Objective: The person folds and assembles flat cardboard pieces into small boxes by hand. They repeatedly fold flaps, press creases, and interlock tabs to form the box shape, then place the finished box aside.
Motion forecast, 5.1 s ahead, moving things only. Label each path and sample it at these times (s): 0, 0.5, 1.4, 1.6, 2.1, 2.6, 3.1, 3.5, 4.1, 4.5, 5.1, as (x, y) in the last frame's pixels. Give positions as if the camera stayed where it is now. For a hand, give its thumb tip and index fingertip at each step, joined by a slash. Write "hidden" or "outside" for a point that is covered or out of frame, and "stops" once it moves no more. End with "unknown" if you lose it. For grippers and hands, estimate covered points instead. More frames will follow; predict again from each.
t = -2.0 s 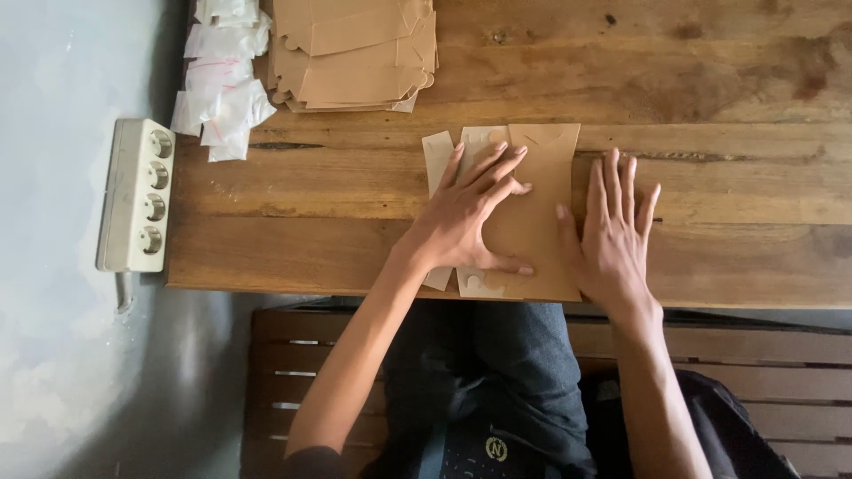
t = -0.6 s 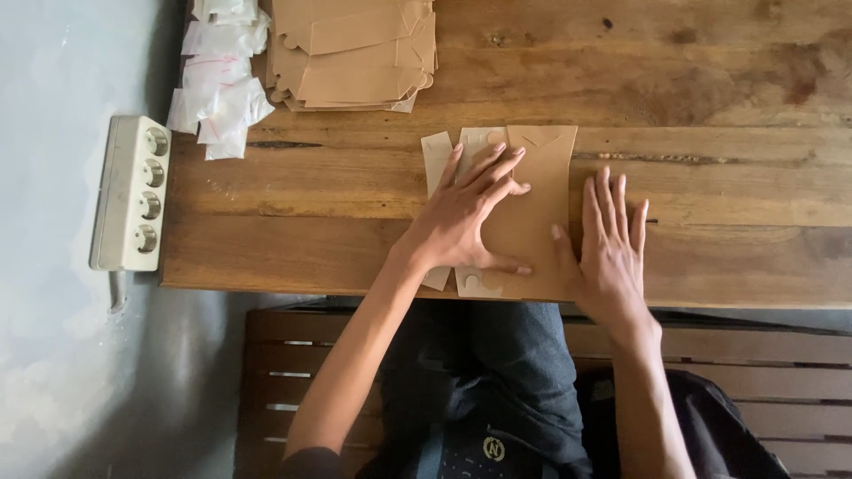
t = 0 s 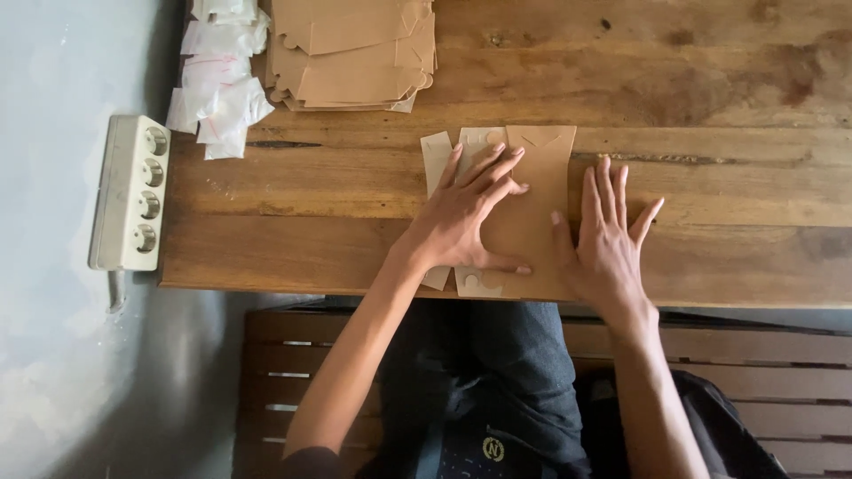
flat brown cardboard box blank: (516, 214) (516, 215) (515, 215) (515, 215) (508, 216) (512, 210) (578, 211) (583, 218) (567, 211) (556, 211) (564, 205)
left hand: (524, 279)/(520, 194) (525, 277)/(519, 194) (526, 272)/(519, 197) (530, 263)/(521, 193) (462, 176)/(466, 157) (474, 162)/(486, 169) (598, 222)/(623, 188) (615, 266)/(617, 220) (509, 190)/(497, 154) (468, 224)/(450, 181) (467, 230)/(491, 177)
right hand: (552, 214)/(588, 169) (555, 186)/(592, 142) (550, 209)/(588, 166) (555, 177)/(594, 137) (552, 219)/(586, 174) (556, 243)/(569, 204) (747, 234)/(689, 196) (746, 232)/(686, 208) (569, 247)/(573, 202) (534, 249)/(532, 210) (546, 232)/(534, 196)

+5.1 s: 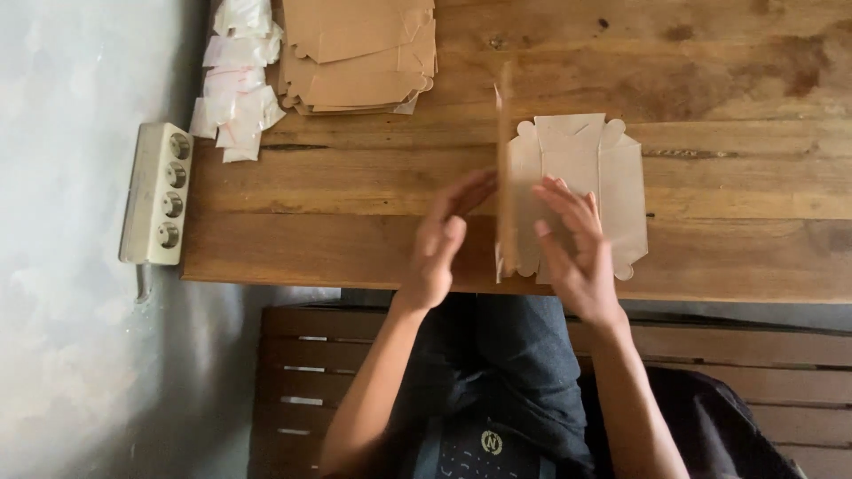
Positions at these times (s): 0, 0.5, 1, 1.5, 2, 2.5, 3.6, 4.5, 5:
left hand: (459, 220)/(485, 170) (532, 255)/(543, 229) (510, 236)/(494, 179) (505, 197)/(486, 143) (506, 160)/(493, 113) (505, 236)/(485, 182) (507, 215)/(489, 159) (507, 160)/(487, 106) (508, 206)/(496, 159)
right hand: (541, 224)/(530, 189) (686, 230)/(668, 179) (564, 241)/(564, 205) stops

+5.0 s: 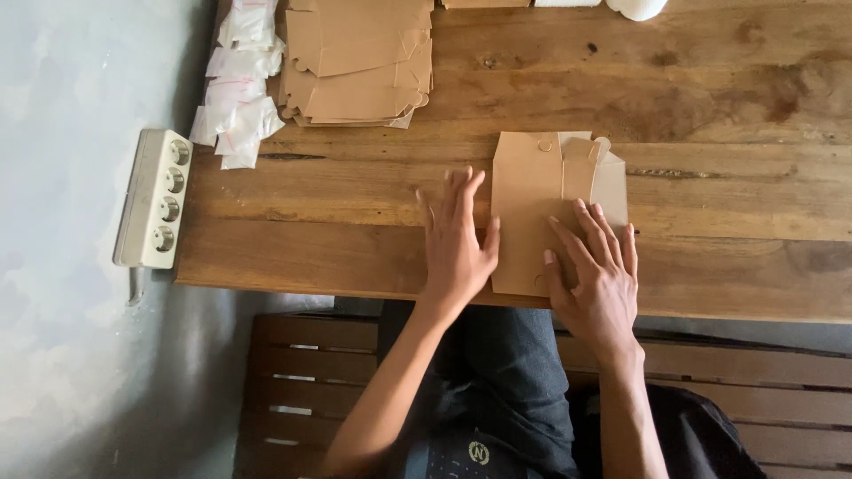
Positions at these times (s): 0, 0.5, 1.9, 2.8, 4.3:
left hand: (496, 220)/(484, 174) (496, 244)/(479, 196) (501, 245)/(487, 201) (501, 188)/(491, 146) (512, 195)/(505, 143)
right hand: (548, 255)/(550, 221) (547, 255)/(549, 222) (549, 254)/(551, 220) (548, 252)/(551, 221) (574, 242)/(598, 205)

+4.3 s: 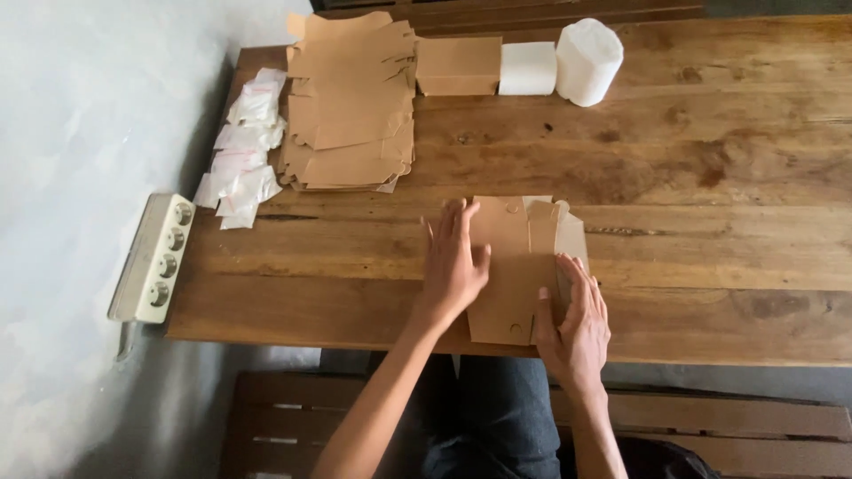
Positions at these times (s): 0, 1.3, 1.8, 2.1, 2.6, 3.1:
flat brown cardboard box blank: (526, 270) (523, 261) (529, 265) (528, 265) (514, 264) (481, 263)
left hand: (487, 251)/(478, 206) (546, 280)/(533, 228) (561, 264)/(539, 201) (551, 262)/(546, 195) (479, 241)/(487, 199) (399, 253)/(383, 218)
right hand: (543, 292)/(561, 259) (567, 291)/(579, 249) (575, 287)/(584, 252) (571, 288)/(582, 255) (561, 292)/(572, 258) (547, 291)/(563, 257)

